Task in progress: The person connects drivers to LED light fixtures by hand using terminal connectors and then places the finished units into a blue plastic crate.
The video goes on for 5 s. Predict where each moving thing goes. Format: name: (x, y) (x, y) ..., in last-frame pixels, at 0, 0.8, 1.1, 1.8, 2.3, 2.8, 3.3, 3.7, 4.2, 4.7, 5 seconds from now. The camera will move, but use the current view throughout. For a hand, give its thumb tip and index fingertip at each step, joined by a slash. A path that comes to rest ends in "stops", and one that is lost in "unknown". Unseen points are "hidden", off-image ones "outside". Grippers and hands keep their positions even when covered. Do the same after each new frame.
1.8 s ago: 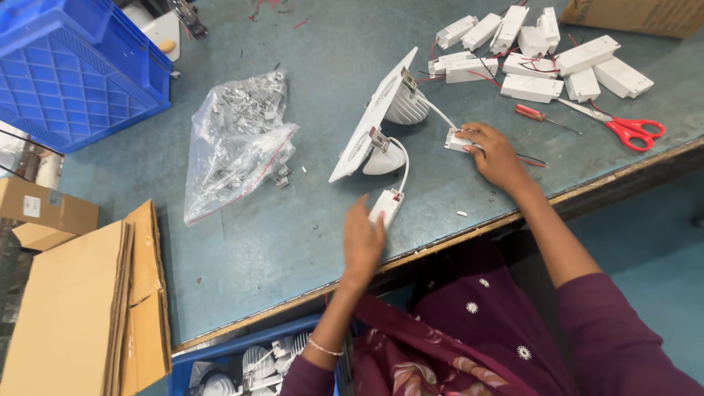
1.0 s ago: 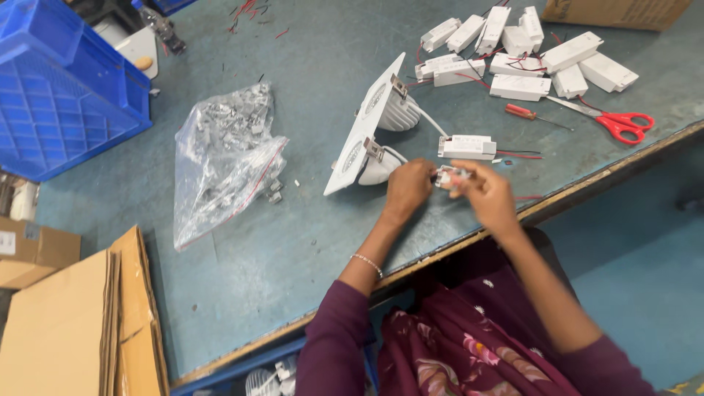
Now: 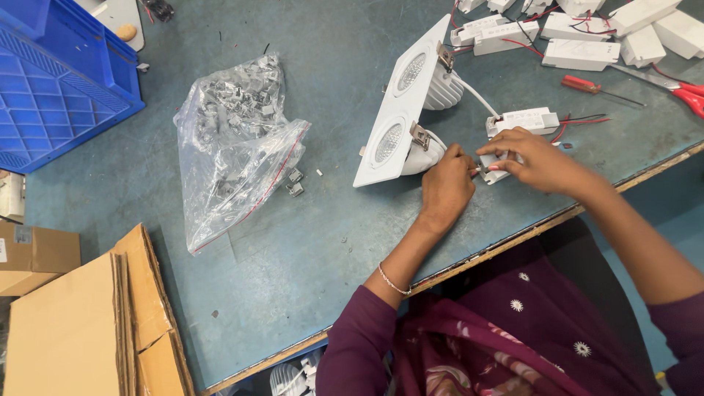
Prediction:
white LED driver box: (506, 164) (512, 161) (513, 162) (517, 163) (519, 164) (517, 164) (521, 158) (510, 190) (502, 201) (383, 209) (383, 209)
small grey terminal cover: (489, 160) hidden hidden (496, 164) (498, 164) (496, 166) (502, 155) (488, 188) (484, 194) (433, 200) (404, 204)
small grey terminal cover: (296, 189) (296, 189) (296, 189) (296, 189) (296, 189) (296, 189) (296, 189) (303, 200) (320, 246) (460, 193) (537, 179)
left hand: (470, 172)/(473, 171) (471, 169)/(473, 170) (478, 169)/(475, 158) (490, 171)/(483, 160) (496, 175)/(487, 156) (490, 176)/(487, 159) (367, 177)/(367, 173) (309, 203)/(300, 200) (332, 240)/(330, 238) (474, 187)/(470, 186) (527, 160)/(526, 169)
right hand: (495, 170)/(480, 154) (492, 161)/(485, 159) (495, 170)/(482, 162) (497, 180)/(498, 158) (495, 183)/(500, 158) (502, 182)/(497, 158) (511, 161)/(514, 155) (514, 151)/(517, 152) (492, 190)/(502, 187) (474, 218)/(466, 192) (540, 193)/(549, 160)

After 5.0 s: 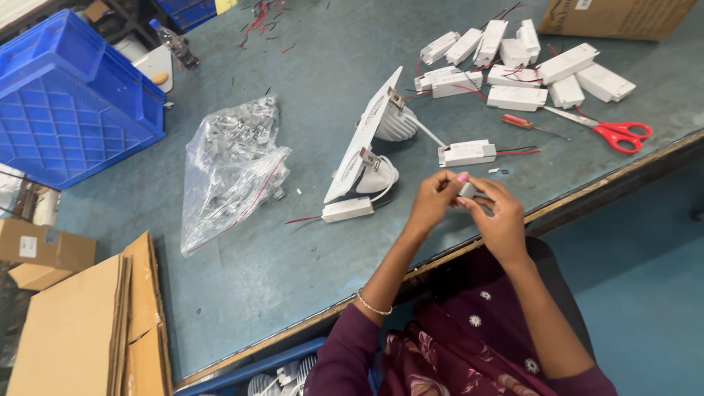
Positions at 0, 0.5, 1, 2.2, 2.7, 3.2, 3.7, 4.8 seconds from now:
white LED driver box: (468, 153) (462, 156) (476, 167) (490, 170) (494, 166) (495, 169) (497, 169) (501, 161)
small grey terminal cover: (466, 190) (472, 152) (480, 159) (472, 159) (465, 160) (463, 157) (463, 161) hidden
left hand: (460, 175)/(463, 185) (433, 155)/(438, 134) (434, 164)/(434, 165) (447, 169)/(444, 165) (450, 167)/(445, 163) (449, 167)/(446, 165) (450, 169)/(446, 165) (466, 173)/(466, 159)
right hand: (462, 199)/(466, 171) (465, 156)/(466, 142) (473, 167)/(470, 151) (468, 157)/(459, 153) (465, 165)/(469, 159) (466, 165)/(461, 152) (464, 169)/(462, 155) (467, 176)/(460, 162)

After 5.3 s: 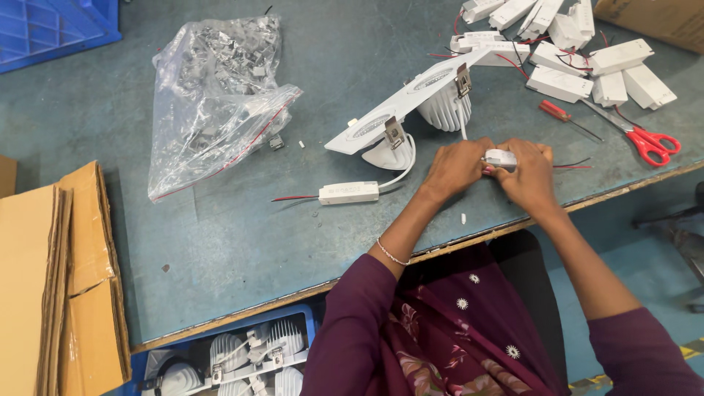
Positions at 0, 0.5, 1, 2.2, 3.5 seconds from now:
white twin-lamp LED fixture: (409, 107) (409, 107) (409, 107) (409, 107) (395, 107)
white LED driver box: (349, 192) (349, 192) (349, 192) (349, 192) (329, 199)
small grey terminal cover: (371, 190) (371, 190) (371, 190) (371, 190) (352, 198)
left hand: (493, 167)/(489, 152) (492, 167)/(489, 152) (494, 162)/(488, 148) (483, 156)/(483, 150) (407, 98)/(407, 92)
right hand: (488, 169)/(500, 153) (487, 170)/(502, 153) (490, 168)/(501, 150) (495, 164)/(497, 151) (587, 148)/(569, 151)

